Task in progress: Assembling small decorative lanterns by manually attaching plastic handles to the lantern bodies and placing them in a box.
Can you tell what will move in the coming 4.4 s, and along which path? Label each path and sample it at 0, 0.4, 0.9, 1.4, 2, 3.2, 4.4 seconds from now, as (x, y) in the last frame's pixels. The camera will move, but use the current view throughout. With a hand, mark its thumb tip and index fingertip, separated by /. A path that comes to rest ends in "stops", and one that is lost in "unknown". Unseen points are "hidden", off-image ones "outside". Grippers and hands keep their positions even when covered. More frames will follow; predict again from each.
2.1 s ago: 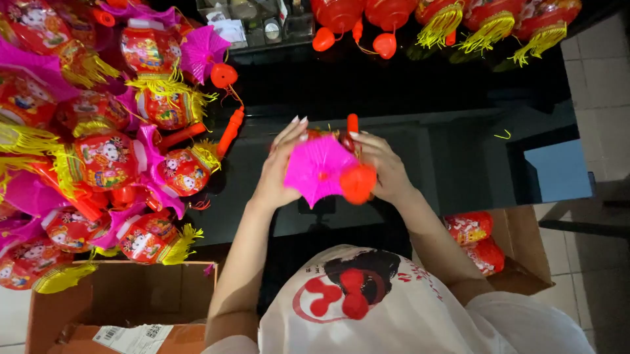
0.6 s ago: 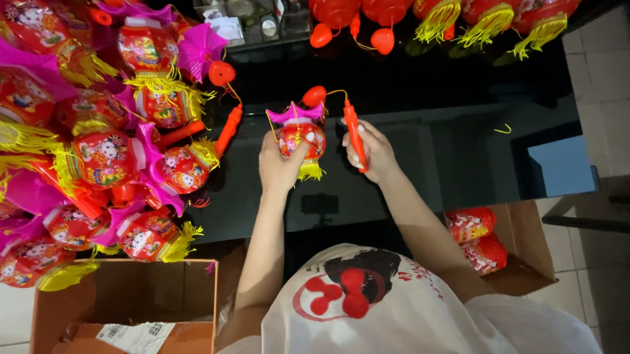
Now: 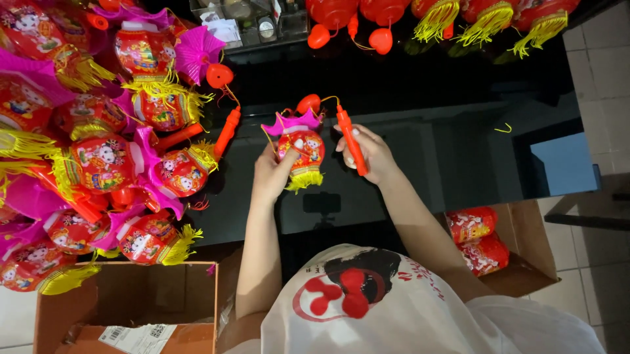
red lantern with pink roof and yellow tassel: (300, 148) (304, 139) (280, 139) (255, 123) stops
red plastic lantern handle: (351, 142) (353, 141) (347, 135) (349, 138) (345, 147) (330, 140) (334, 132)
left hand: (309, 146)/(298, 148) (282, 123)/(319, 136) (303, 150)/(263, 130) (340, 139)/(330, 123) (334, 131)/(340, 116) (312, 129)/(314, 113) (310, 119)/(313, 106)
right hand: (351, 130)/(339, 128) (359, 130)/(340, 142) (355, 127)/(341, 121) (354, 129)/(341, 132) (345, 138)/(333, 142) (346, 142)/(336, 148) (351, 140)/(352, 141)

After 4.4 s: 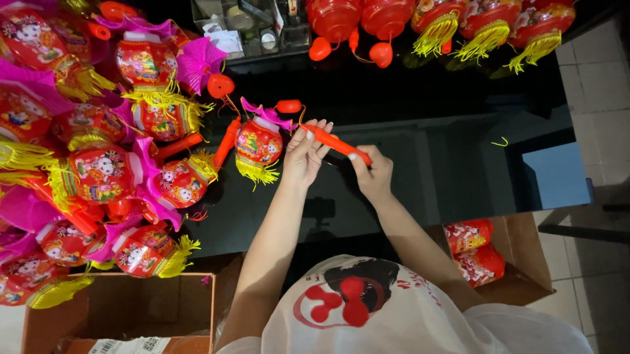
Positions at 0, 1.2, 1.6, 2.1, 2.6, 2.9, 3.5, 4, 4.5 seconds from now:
red plastic lantern handle: (336, 145) (335, 143) (331, 146) (326, 156) (314, 171) (324, 149) (356, 165) (326, 160) hidden
blue and white battery: hidden hidden hidden hidden (304, 151) (309, 160) (313, 162) (317, 150) hidden
left hand: (312, 132)/(315, 119) (308, 129)/(312, 118) (309, 129)/(312, 119) (291, 120)/(303, 118) (287, 123)/(299, 114) (294, 121)/(306, 115) (296, 117)/(312, 115) (293, 125)/(308, 116) (298, 122)/(311, 114)
right hand: (353, 153)/(353, 155) (345, 154)/(351, 146) (350, 150)/(350, 164) (331, 166)/(338, 161) (313, 197)/(312, 199) (314, 152)/(319, 137) (346, 141)/(346, 128) (318, 161)/(325, 135) (316, 156)/(318, 146)

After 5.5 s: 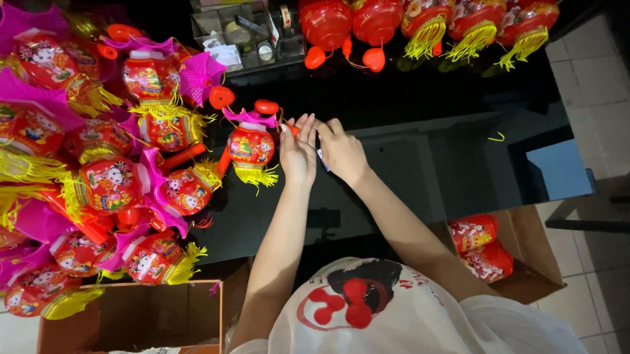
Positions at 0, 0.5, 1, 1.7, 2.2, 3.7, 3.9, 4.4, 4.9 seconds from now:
red plastic lantern handle: hidden hidden (356, 134) (323, 152) (321, 146) (327, 150) stops
blue and white battery: (323, 159) (337, 117) stops
left hand: (283, 126)/(292, 120) (279, 125)/(290, 117) (301, 135)/(307, 126) (303, 135)/(304, 126) (303, 134)/(304, 118) (311, 135)/(307, 119) stops
right hand: (321, 138)/(316, 127) (323, 164)/(318, 155) (342, 126)/(342, 125) (331, 172)/(331, 166) (335, 169)/(333, 164) (326, 168)/(338, 156) (335, 161)/(338, 157) stops

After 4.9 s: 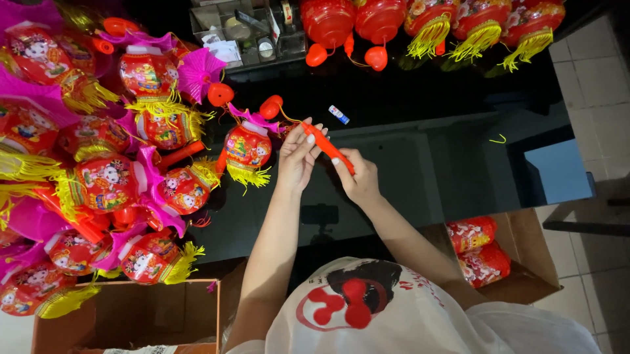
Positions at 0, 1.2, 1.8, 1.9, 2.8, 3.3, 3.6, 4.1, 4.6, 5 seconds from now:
red lantern with pink roof and yellow tassel: (248, 147) (253, 153) (358, 201) (334, 202) (311, 169) (323, 197) (320, 194) (317, 202) (284, 245) (176, 309)
red plastic lantern handle: (328, 148) (337, 162) (390, 165) (384, 154) (347, 153) (367, 208) (361, 206) (357, 172) (269, 194) (153, 267)
left hand: (314, 138)/(309, 119) (320, 162)/(312, 138) (309, 249)/(283, 145) (331, 254)/(312, 156) (310, 176)/(299, 151) (322, 232)/(319, 181) (317, 212)/(323, 199) (335, 240)/(283, 164) (280, 272)/(269, 228) (151, 335)/(150, 306)
right hand: (335, 160)/(336, 155) (339, 175)/(344, 159) (404, 182)/(389, 166) (396, 174)/(382, 154) (347, 155)/(347, 155) (346, 218)/(345, 195) (349, 215)/(346, 204) (350, 195)/(347, 180) (283, 213)/(276, 207) (178, 281)/(169, 277)

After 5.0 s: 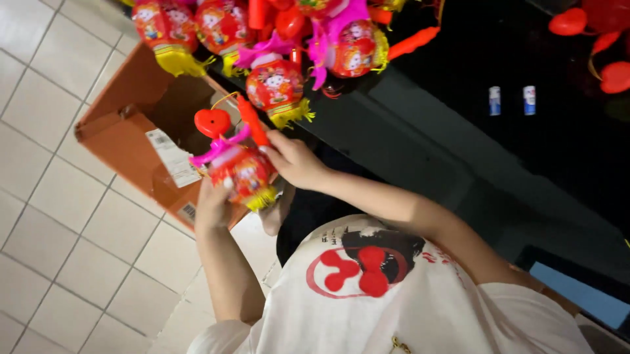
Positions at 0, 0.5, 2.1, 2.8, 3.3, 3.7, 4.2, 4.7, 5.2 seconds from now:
red lantern with pink roof and yellow tassel: (239, 172) (226, 177) (209, 154) stops
red plastic lantern handle: (252, 122) (233, 154) hidden hidden hidden hidden hidden hidden hidden
red lantern with pink roof and yellow tassel: hidden hidden hidden (572, 89) (549, 117) (519, 132) (533, 120) (529, 119) (496, 118)
left hand: (233, 178)/(235, 153) (231, 163)/(224, 173) (383, 101)/(375, 74) (436, 105)/(398, 37) (473, 90)/(459, 90) (494, 126)/(470, 105) (467, 109)/(452, 98) (476, 135)/(458, 126) (465, 158)/(472, 102)
right hand: (264, 149)/(259, 140) (246, 182)/(239, 170) outside (522, 119)/(619, 66) (495, 136)/(540, 122) (455, 140)/(511, 137) (451, 138)/(514, 129) (450, 138)/(512, 131) (437, 145)/(492, 127)

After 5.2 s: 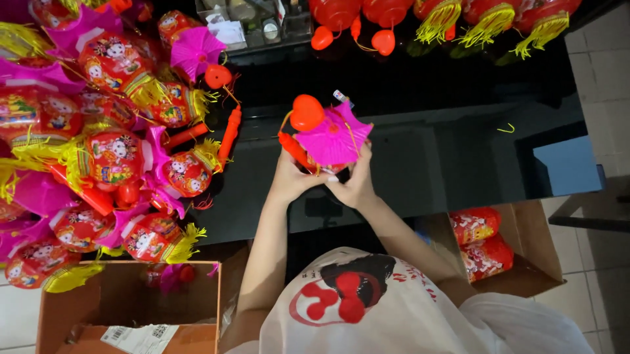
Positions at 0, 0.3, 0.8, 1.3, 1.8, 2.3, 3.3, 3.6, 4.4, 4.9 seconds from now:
red lantern with pink roof and yellow tassel: (330, 143) (324, 140) (321, 135) (310, 128) (311, 127) (331, 119) (317, 118) (299, 114) (319, 140) (317, 121)
left hand: (339, 179)/(316, 134) (330, 169)/(298, 139) (326, 159)/(291, 149) (313, 162)/(288, 132) (330, 161)/(305, 127) (331, 167)/(299, 116) (314, 142)/(291, 118) (285, 129)/(275, 117) (297, 132)/(284, 120) (322, 149)/(295, 114)
right hand: (320, 175)/(348, 140) (348, 153)/(354, 147) (357, 138)/(359, 139) (311, 165)/(322, 106) (317, 156)/(337, 115) (330, 150)/(357, 110) (304, 154)/(308, 132) (315, 174)/(312, 168) (322, 171)/(326, 126) (299, 148)/(351, 107)

